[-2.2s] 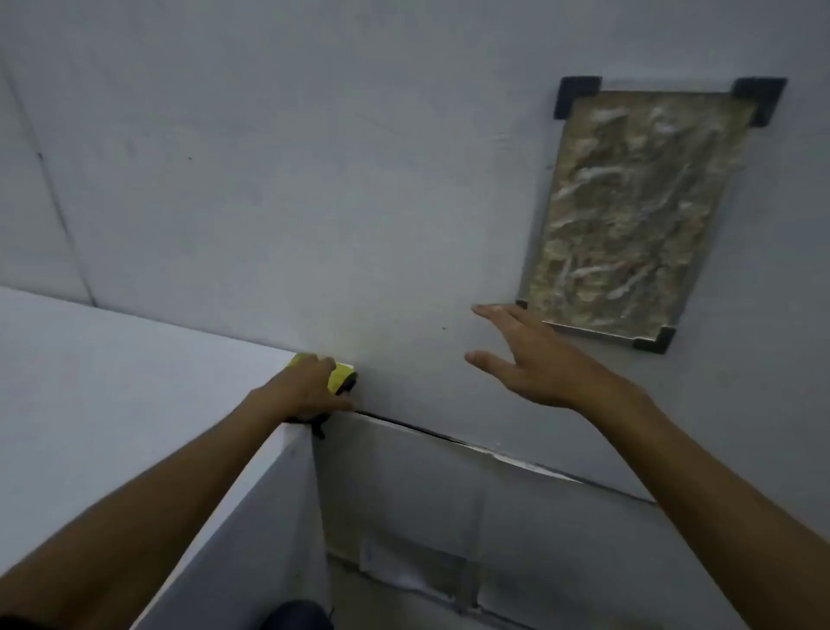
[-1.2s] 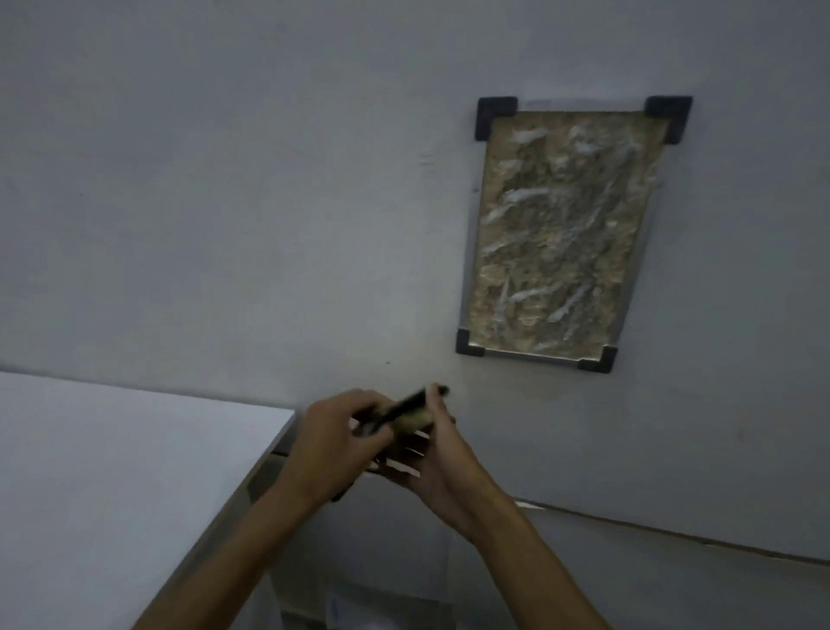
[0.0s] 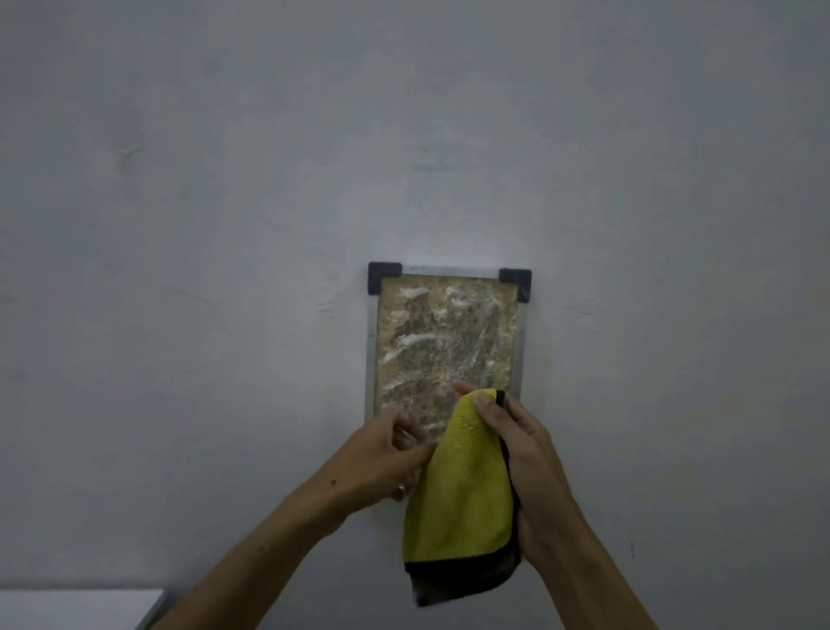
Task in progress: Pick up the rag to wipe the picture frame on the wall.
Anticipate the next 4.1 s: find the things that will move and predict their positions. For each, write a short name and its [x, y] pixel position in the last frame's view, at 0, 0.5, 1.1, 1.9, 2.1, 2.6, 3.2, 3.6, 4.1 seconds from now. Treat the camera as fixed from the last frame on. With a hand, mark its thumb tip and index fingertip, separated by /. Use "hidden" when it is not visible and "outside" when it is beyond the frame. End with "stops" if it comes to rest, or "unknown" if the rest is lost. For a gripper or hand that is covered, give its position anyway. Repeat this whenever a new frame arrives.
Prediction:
yellow rag with black trim: [462, 494] [471, 416] [430, 346] [413, 365] [420, 369] [409, 355] [418, 361] [432, 372] [430, 356]
left hand: [438, 434]/[426, 443] [397, 278]/[401, 255] [376, 289]/[387, 252] [373, 289]/[385, 254] [371, 287]/[384, 254] [374, 285]/[386, 253] [375, 283]/[387, 253] stops
right hand: [478, 398]/[457, 386] [468, 319]/[458, 326] [399, 269]/[404, 262] [384, 296]/[391, 291] [389, 292]/[389, 284] [387, 282]/[393, 274] [399, 279]/[406, 276] [400, 297]/[407, 294] [416, 274]/[424, 274]

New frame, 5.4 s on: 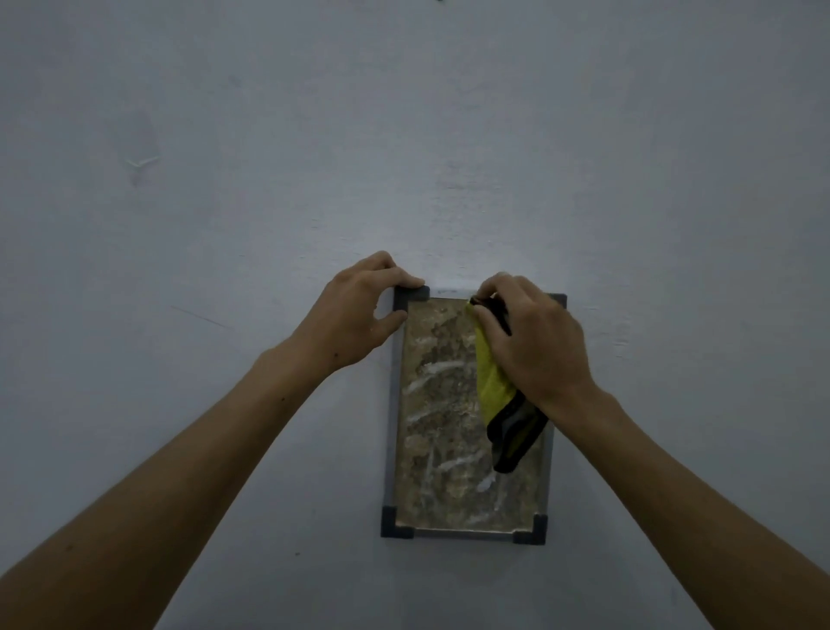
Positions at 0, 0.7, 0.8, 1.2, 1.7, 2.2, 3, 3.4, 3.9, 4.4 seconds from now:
yellow rag with black trim: [498, 392] [506, 389] [500, 390] [506, 389] [501, 396] [506, 405] [536, 416] [534, 420] [520, 397] [541, 404]
right hand: [477, 302]/[485, 296] [512, 303]/[521, 302] [509, 305]/[518, 303] [519, 305]/[527, 304] [503, 303]/[511, 305] [500, 317]/[507, 315] [526, 326]/[533, 320] [513, 328]/[519, 322] [524, 305]/[531, 305] [549, 312]/[556, 314]

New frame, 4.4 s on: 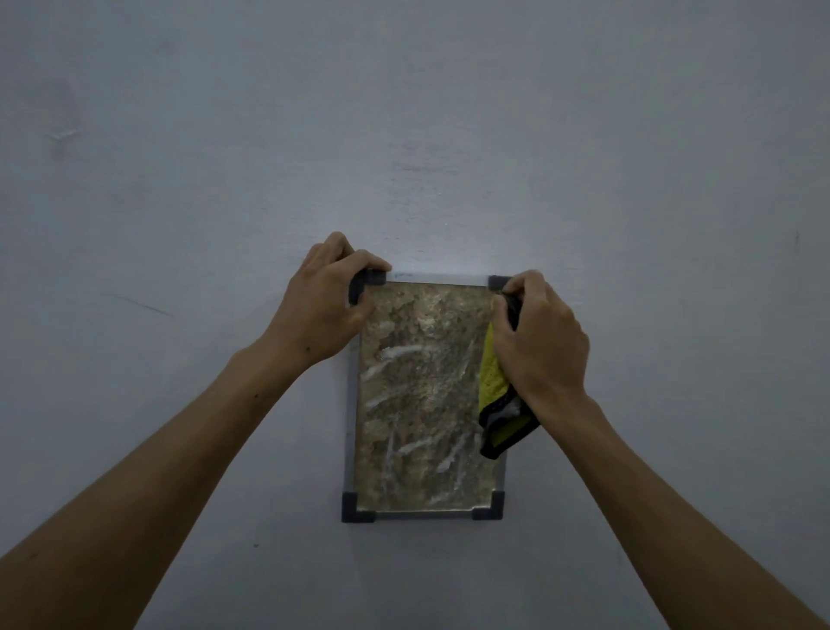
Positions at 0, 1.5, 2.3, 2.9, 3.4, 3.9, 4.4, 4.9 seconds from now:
yellow rag with black trim: [497, 384] [434, 371] [519, 377] [518, 374] [528, 387] [501, 389] [515, 386] [495, 373]
left hand: [366, 292]/[382, 267] [350, 282]/[372, 261] [361, 280]/[376, 262] [365, 281]/[376, 269] stops
right hand: [504, 294]/[510, 296] [432, 274]/[442, 278] [509, 287]/[515, 284] [512, 282]/[517, 276] [509, 307]/[538, 297] [497, 332]/[501, 320] [493, 317]/[486, 304] [490, 302]/[490, 284]

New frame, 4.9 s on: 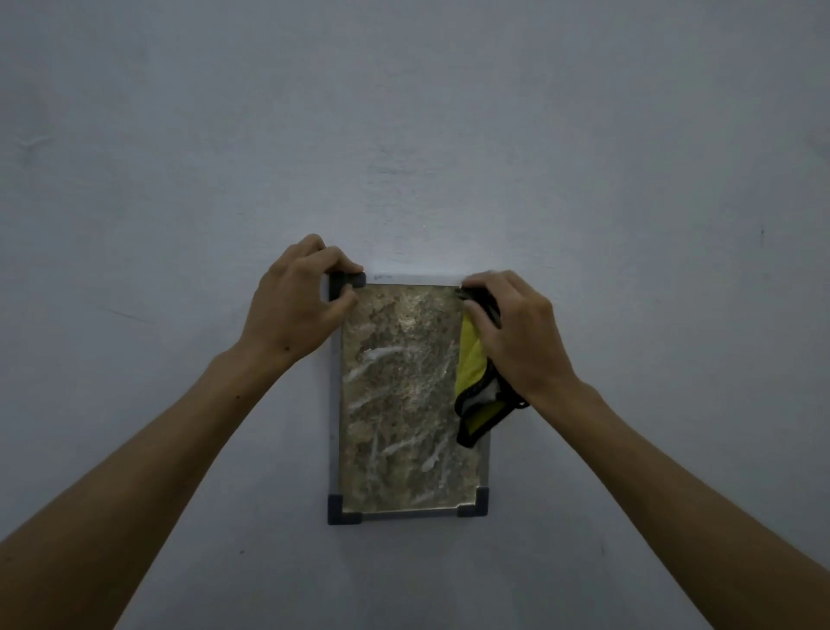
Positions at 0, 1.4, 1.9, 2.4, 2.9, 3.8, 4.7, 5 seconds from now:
yellow rag with black trim: [475, 372] [430, 380] [449, 390] [439, 394] [452, 399] [423, 411] [435, 418] [413, 423]
right hand: [468, 302]/[468, 284] [420, 301]/[425, 295] [446, 312]/[451, 309] [442, 316]/[446, 312] [470, 322]/[476, 318] [443, 330]/[450, 324] [454, 336]/[463, 333] [427, 339]/[432, 333]

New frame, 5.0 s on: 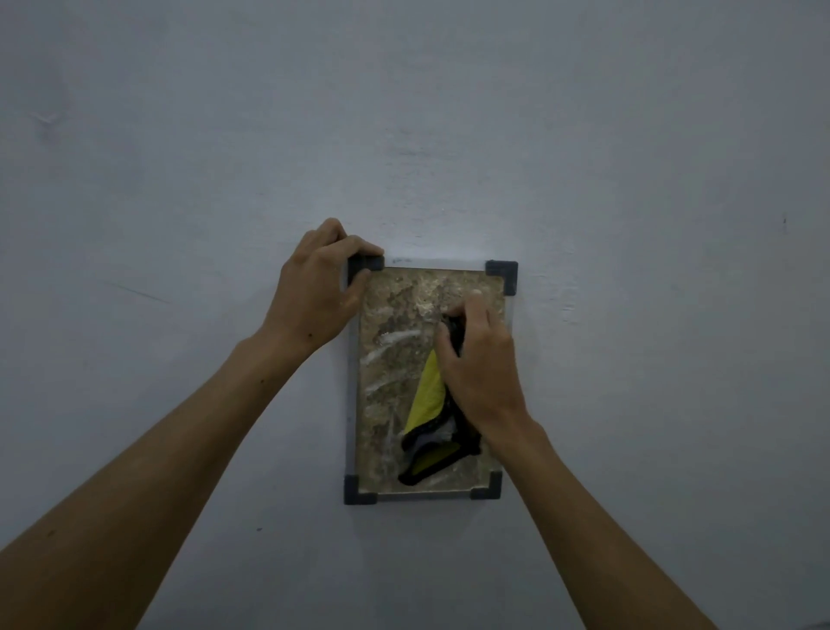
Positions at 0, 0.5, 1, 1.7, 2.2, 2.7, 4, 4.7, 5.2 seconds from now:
yellow rag with black trim: [431, 405] [442, 402] [462, 405] [469, 396] [481, 403] [479, 411] [461, 421] [455, 375] [472, 398]
right hand: [444, 323]/[450, 317] [448, 319]/[455, 316] [480, 322]/[488, 315] [488, 311]/[497, 310] [492, 322]/[499, 325] [485, 333]/[490, 335] [448, 341]/[457, 330] [449, 291]/[458, 293] [464, 318]/[471, 317]

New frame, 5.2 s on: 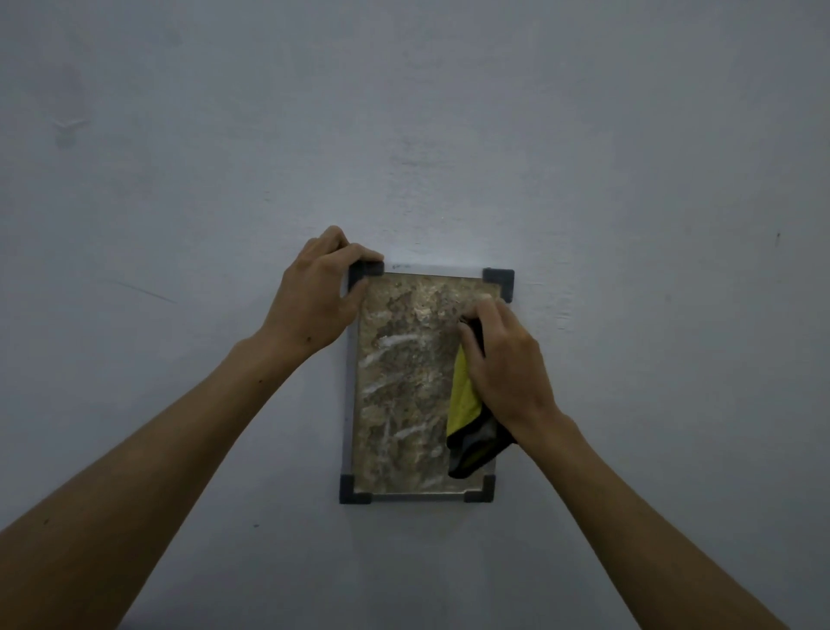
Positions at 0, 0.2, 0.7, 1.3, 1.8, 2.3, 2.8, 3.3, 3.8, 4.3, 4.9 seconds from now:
yellow rag with black trim: [467, 403] [473, 445] [436, 441] [450, 435] [448, 424] [450, 432] [432, 444] [414, 451] [413, 452] [471, 435] [469, 415]
right hand: [461, 324]/[468, 323] [447, 369]/[450, 360] [438, 352]/[445, 348] [464, 346]/[472, 347] [473, 339]/[478, 342] [473, 347]/[478, 353] [445, 355]/[452, 355] [421, 362]/[427, 357] [413, 367]/[423, 355] [486, 350]/[491, 352] [484, 336]/[489, 337]

